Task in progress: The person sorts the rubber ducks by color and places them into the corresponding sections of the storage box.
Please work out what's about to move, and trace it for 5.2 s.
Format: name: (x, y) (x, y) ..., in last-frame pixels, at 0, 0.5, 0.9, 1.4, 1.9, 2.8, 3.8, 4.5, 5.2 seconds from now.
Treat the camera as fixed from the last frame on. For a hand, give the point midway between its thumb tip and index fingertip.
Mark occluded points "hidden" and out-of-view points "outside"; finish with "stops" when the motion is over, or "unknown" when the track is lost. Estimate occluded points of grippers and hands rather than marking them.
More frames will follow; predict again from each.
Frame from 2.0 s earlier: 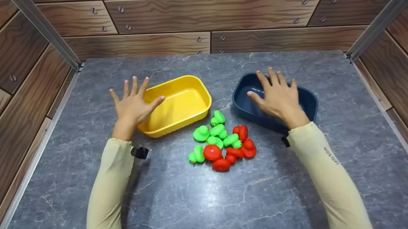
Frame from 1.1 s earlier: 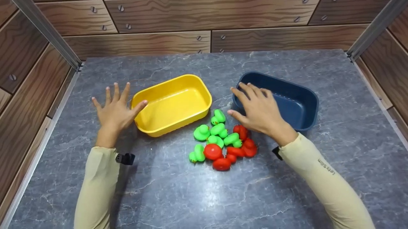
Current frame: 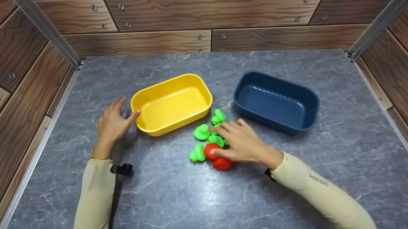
red rubber duck: (212, 151) (212, 151) (212, 151) (213, 152) (211, 148) (197, 111) (196, 91) (178, 111) (178, 111)
right hand: (215, 143) (215, 152) (216, 153) (216, 154) (216, 151) (204, 114) (202, 95) (204, 96) (209, 121)

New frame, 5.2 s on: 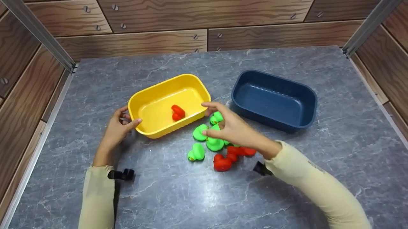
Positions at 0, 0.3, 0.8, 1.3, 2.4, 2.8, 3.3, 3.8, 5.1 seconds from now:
red rubber duck: (222, 163) (222, 163) (222, 163) (222, 163) (222, 163) (223, 163) (225, 162) (225, 151) (215, 103)
right hand: (208, 122) (212, 138) (226, 153) (235, 156) (229, 164) (229, 165) (233, 162) (233, 150) (227, 105)

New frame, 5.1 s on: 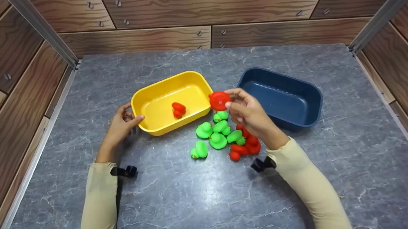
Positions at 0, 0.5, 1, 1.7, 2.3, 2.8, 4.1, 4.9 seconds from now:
red rubber duck: (219, 101) (213, 88) (209, 89) (205, 88) (203, 97) (189, 110) stops
right hand: (231, 103) (224, 90) (217, 92) (212, 91) (209, 94) (215, 100) (245, 139) (246, 150)

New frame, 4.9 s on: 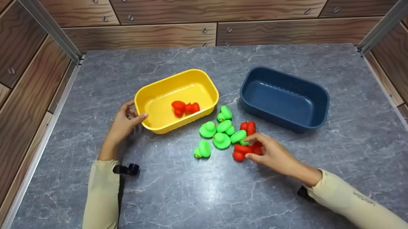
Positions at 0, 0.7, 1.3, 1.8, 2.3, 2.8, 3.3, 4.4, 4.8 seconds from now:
red rubber duck: (241, 152) (241, 152) (243, 154) (243, 155) (243, 155) (240, 152) (239, 147) (224, 117) (221, 103)
right hand: (250, 151) (249, 153) (248, 155) (247, 155) (249, 154) (246, 152) (245, 148) (230, 119) (227, 105)

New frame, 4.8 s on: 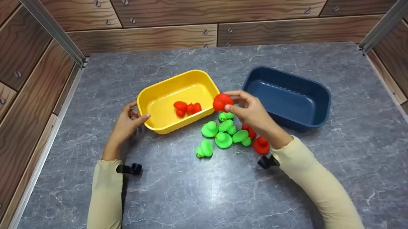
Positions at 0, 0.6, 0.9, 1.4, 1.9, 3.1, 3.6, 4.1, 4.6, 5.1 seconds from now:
red rubber duck: (222, 102) (215, 90) (210, 88) (209, 85) (207, 86) (197, 88) stops
right hand: (228, 105) (221, 93) (217, 91) (216, 88) (215, 89) (221, 94) (234, 105) (253, 120) (261, 131) (264, 143)

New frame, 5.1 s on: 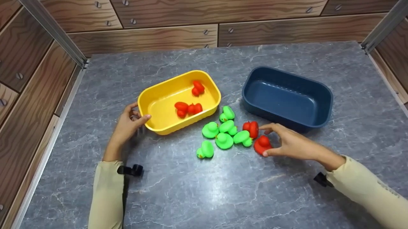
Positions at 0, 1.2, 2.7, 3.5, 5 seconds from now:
red rubber duck: (263, 146) (263, 146) (264, 137) (250, 114) (205, 97)
right hand: (265, 144) (266, 148) (268, 140) (255, 118) (212, 101)

